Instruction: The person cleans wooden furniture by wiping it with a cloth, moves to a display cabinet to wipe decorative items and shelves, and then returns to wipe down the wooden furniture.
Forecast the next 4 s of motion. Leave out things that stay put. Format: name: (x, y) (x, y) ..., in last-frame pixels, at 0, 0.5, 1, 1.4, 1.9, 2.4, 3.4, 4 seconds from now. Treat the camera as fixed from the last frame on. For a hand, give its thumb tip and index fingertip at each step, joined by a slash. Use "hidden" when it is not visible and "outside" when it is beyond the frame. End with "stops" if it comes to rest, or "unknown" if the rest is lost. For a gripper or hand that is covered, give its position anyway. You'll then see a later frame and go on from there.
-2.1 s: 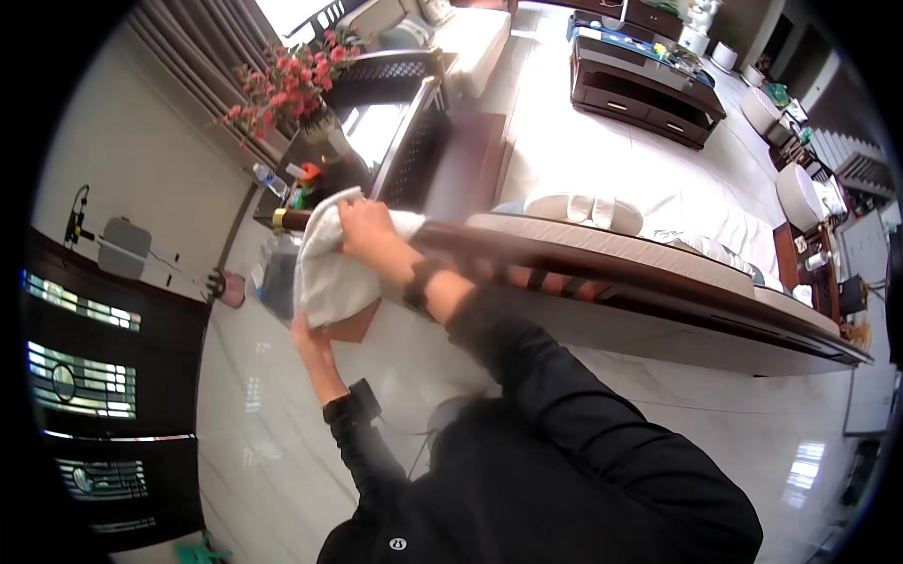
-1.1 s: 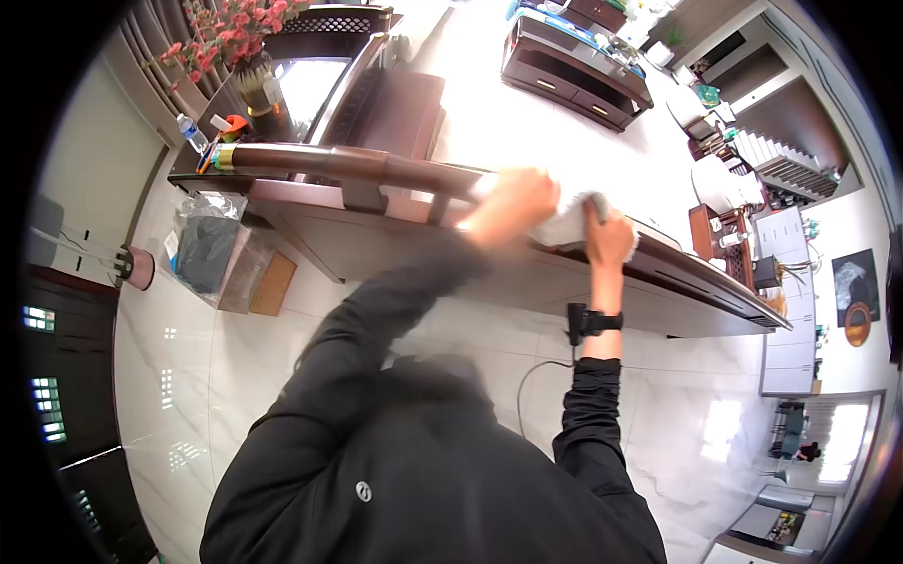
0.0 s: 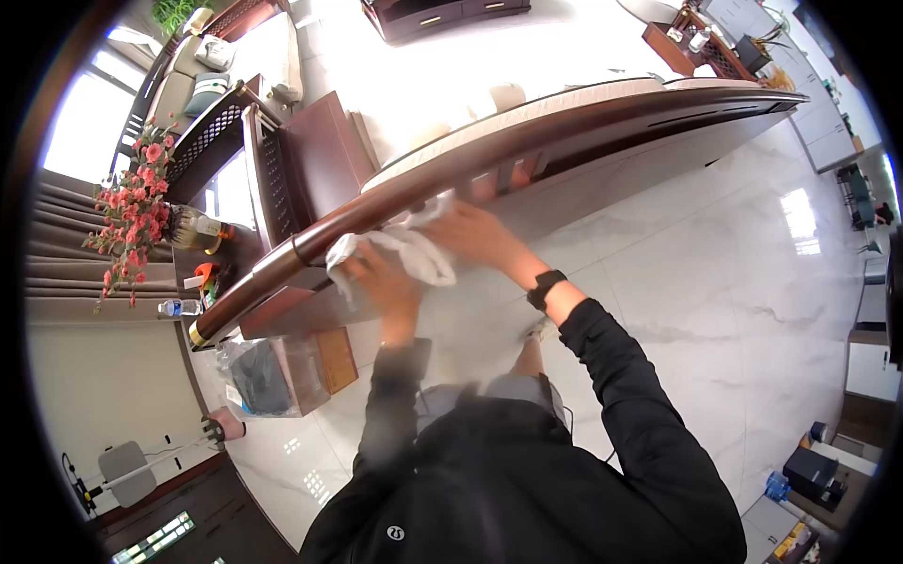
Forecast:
white cleaning cloth: (409, 250) (417, 230) (412, 219) (411, 219) (464, 254) (497, 187) (737, 425) (836, 341)
left hand: (405, 255)/(360, 239) (388, 229)/(366, 209) (385, 230)/(369, 208) (389, 228)/(378, 207) (423, 264)/(411, 259) (493, 199)/(469, 190) (749, 412)/(747, 405) (838, 341)/(833, 343)
right hand: (447, 241)/(421, 228) (431, 248)/(427, 206) (403, 228)/(412, 203) (400, 218)/(408, 203) (497, 265)/(512, 238) (505, 199)/(525, 178) (744, 427)/(744, 421) (835, 406)/(833, 403)

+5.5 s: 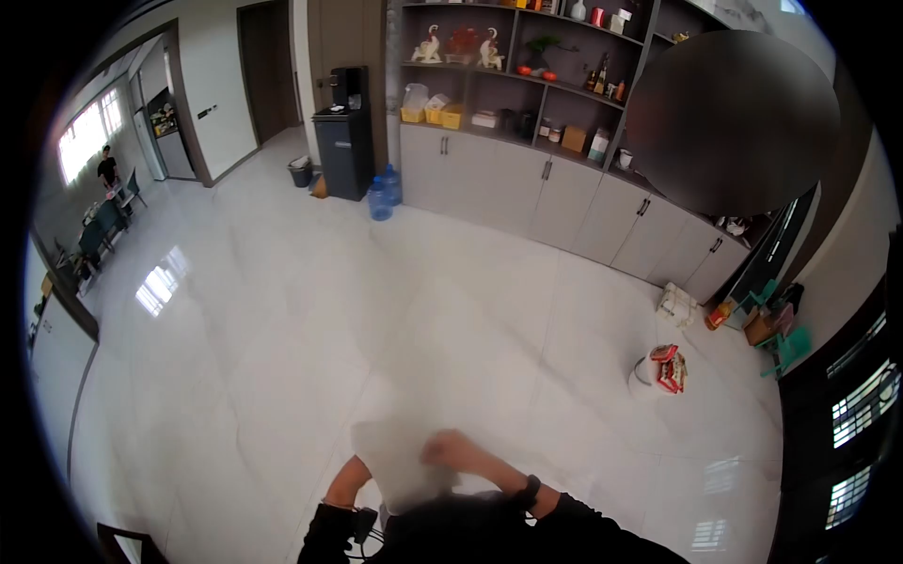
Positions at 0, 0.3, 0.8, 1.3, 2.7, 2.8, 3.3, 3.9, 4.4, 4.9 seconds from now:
white cleaning cloth: (399, 462) (475, 333) (554, 213) (527, 146) (555, 141) (556, 138) (563, 127) (545, 116) (557, 103) (582, 116)
orange persimmon-shaped jar: (525, 70) (525, 70) (525, 70) (525, 70) (530, 68) (528, 70) (539, 76) (537, 115) (551, 118) (567, 122)
left hand: (393, 450)/(399, 439) (471, 325)/(477, 319) (518, 203)/(521, 209) (503, 134)/(501, 130) (536, 69)/(530, 61) (535, 72)/(530, 63) (547, 71)/(542, 68) (543, 108)/(541, 104) (543, 101)/(545, 103) (571, 115)/(572, 108)
right hand: (421, 460)/(425, 452) (507, 333)/(503, 333) (604, 217)/(595, 215) (557, 150)/(561, 141) (561, 147)/(562, 149) (560, 142)/(561, 144) (558, 127)/(558, 129) (542, 115)/(540, 114) (553, 104)/(551, 99) (570, 111)/(567, 107)

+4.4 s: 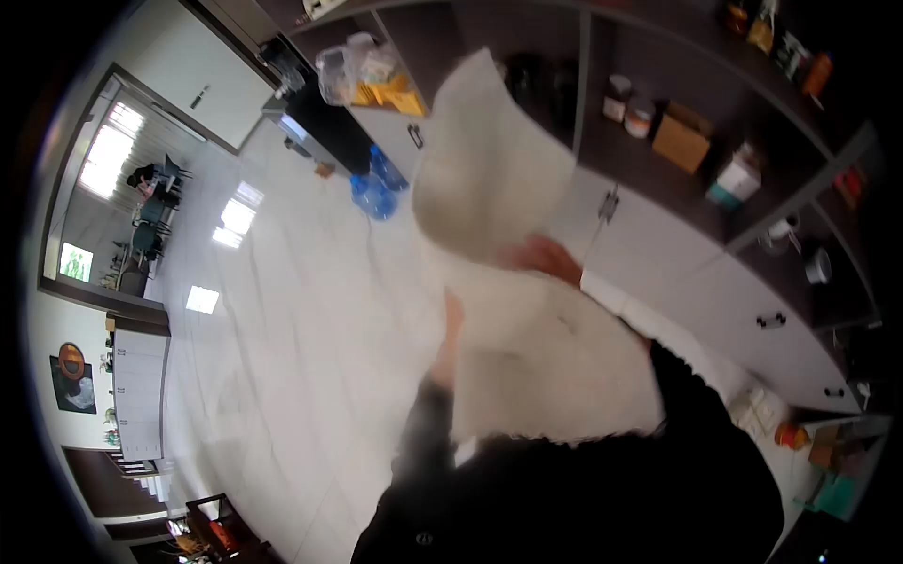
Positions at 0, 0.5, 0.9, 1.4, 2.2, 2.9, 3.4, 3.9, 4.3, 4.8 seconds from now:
white cleaning cloth: (529, 296) (636, 417) (690, 355) (743, 284) (607, 200) (565, 111) (563, 72) (558, 57) (519, 56) (513, 62)
orange persimmon-shaped jar: (570, 155) outside hidden hidden (576, 70) outside (530, 3) outside outside outside
left hand: (467, 256)/(492, 242) (592, 375)/(613, 350) (709, 327)/(737, 267) (778, 267)/(743, 205) (540, 179)/(560, 162) (522, 98)/(528, 83) (517, 58)/(501, 46) (540, 44)/(536, 27) (502, 36)/(499, 7) (495, 51)/(484, 13)
right hand: (503, 304)/(494, 271) (582, 376)/(578, 349) (672, 309)/(659, 283) (718, 287)/(702, 271) (602, 211)/(581, 203) (551, 74)/(533, 73) (537, 47)/(535, 46) (574, 31)/(553, 30) (541, 26)/(524, 25) (522, 37)/(511, 38)

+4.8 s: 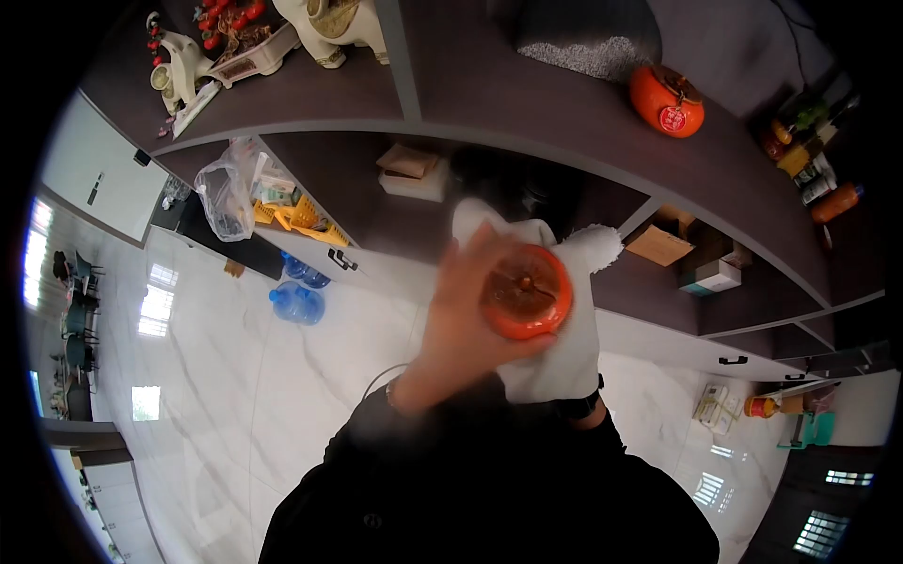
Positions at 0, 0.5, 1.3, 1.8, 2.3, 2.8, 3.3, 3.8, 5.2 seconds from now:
white cleaning cloth: (562, 345) (560, 305) (560, 333) (579, 322) (596, 353) (674, 360) (718, 338) (743, 331) (521, 439)
orange persimmon-shaped jar: (526, 292) (495, 297) (510, 299) (517, 250) (558, 205) (527, 43) (518, 49) (522, 50) (520, 57)
left hand: (534, 329)/(512, 243) (522, 318)/(498, 253) (537, 318)/(517, 274) (534, 244)/(563, 240) (601, 256)/(586, 184) (590, 59)/(524, 1) (585, 61)/(511, 3) (595, 78)/outside (487, 465)/(446, 401)
right hand: (573, 286)/(537, 258) (528, 326)/(528, 291) (521, 336)/(529, 312) (559, 334)/(571, 321) (581, 349)/(592, 344) (664, 346)/(673, 350) (713, 327)/(724, 340) (741, 327)/(761, 333) (518, 430)/(525, 422)

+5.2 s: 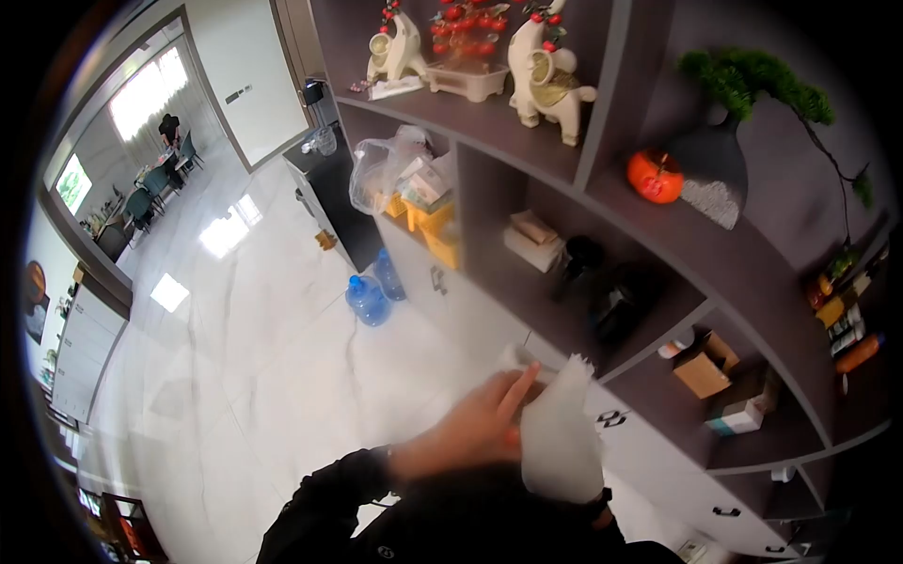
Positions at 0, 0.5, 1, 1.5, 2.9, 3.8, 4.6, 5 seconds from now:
white cleaning cloth: (562, 434) (485, 491) (499, 443) hidden hidden hidden hidden hidden
orange persimmon-shaped jar: hidden (450, 479) (487, 465) (537, 442) (505, 479) (507, 520) (553, 346) (743, 245)
left hand: (526, 444)/(534, 365) (446, 490)/(477, 442) (457, 388)/(502, 388) (532, 496)/(540, 407) (514, 506)/(541, 469) (491, 502)/(536, 481) (574, 386)/(558, 324) (768, 290)/(759, 224)
right hand: (562, 427)/(572, 419) (459, 486)/(470, 475) (452, 475)/(458, 457) unknown

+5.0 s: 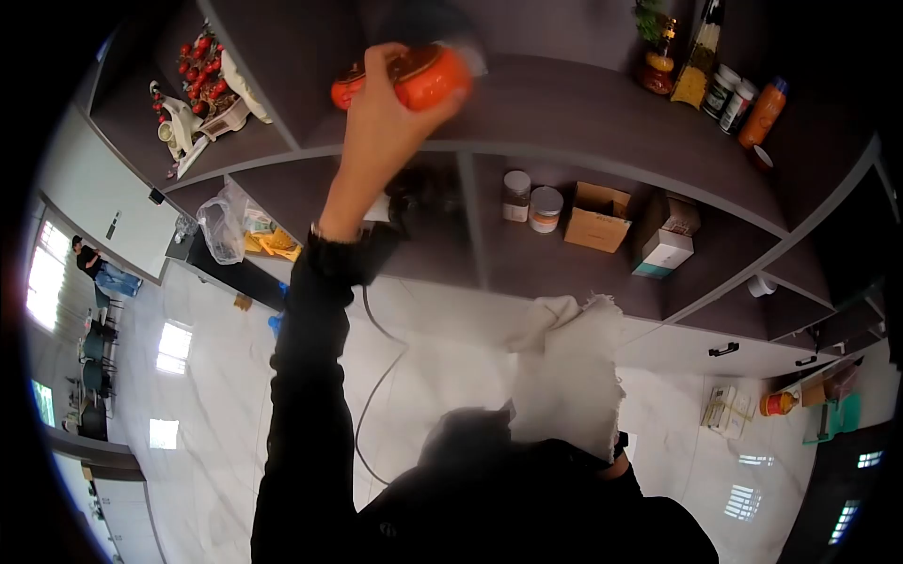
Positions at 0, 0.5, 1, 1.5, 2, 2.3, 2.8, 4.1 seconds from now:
white cleaning cloth: hidden hidden hidden hidden hidden hidden (405, 166) (696, 291)
orange persimmon-shaped jar: (350, 89) (350, 89) (350, 89) (373, 74) (368, 84) stops
orange persimmon-shaped jar: (429, 79) (466, 62) (468, 68) (463, 73) stops
left hand: (464, 96)/(403, 49) (504, 78)/(453, 30) (506, 82)/(455, 27) (434, 58)/(369, 22) (388, 91)/(344, 61) (365, 99)/(330, 80) (331, 171)/(311, 143) (622, 298)/(630, 283)

